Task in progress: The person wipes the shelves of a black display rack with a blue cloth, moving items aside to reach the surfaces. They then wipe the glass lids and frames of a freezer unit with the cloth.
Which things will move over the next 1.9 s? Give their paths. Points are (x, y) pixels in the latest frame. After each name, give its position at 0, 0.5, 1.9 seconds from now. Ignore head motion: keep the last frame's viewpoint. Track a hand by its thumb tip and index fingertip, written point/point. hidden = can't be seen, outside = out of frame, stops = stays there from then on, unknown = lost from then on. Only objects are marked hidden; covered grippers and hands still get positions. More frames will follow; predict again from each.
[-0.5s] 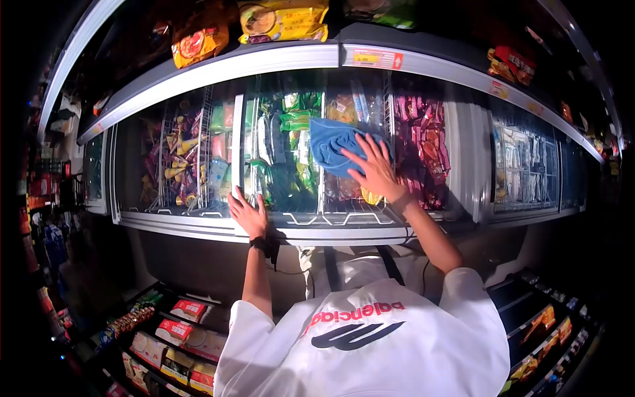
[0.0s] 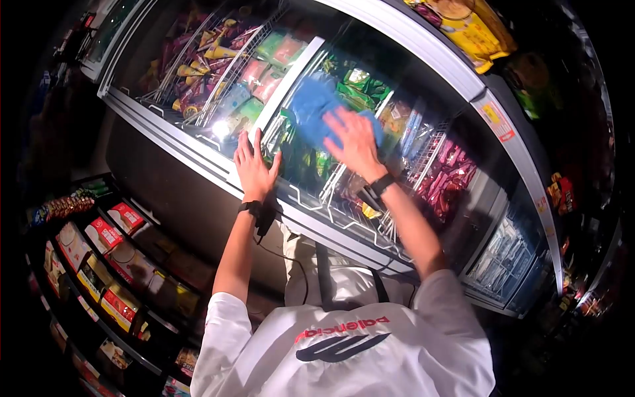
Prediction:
blue cloth: (327, 114) (313, 124) (314, 176)
right hand: (342, 133)/(347, 112) (325, 133)/(321, 112) (314, 202)/(317, 180)

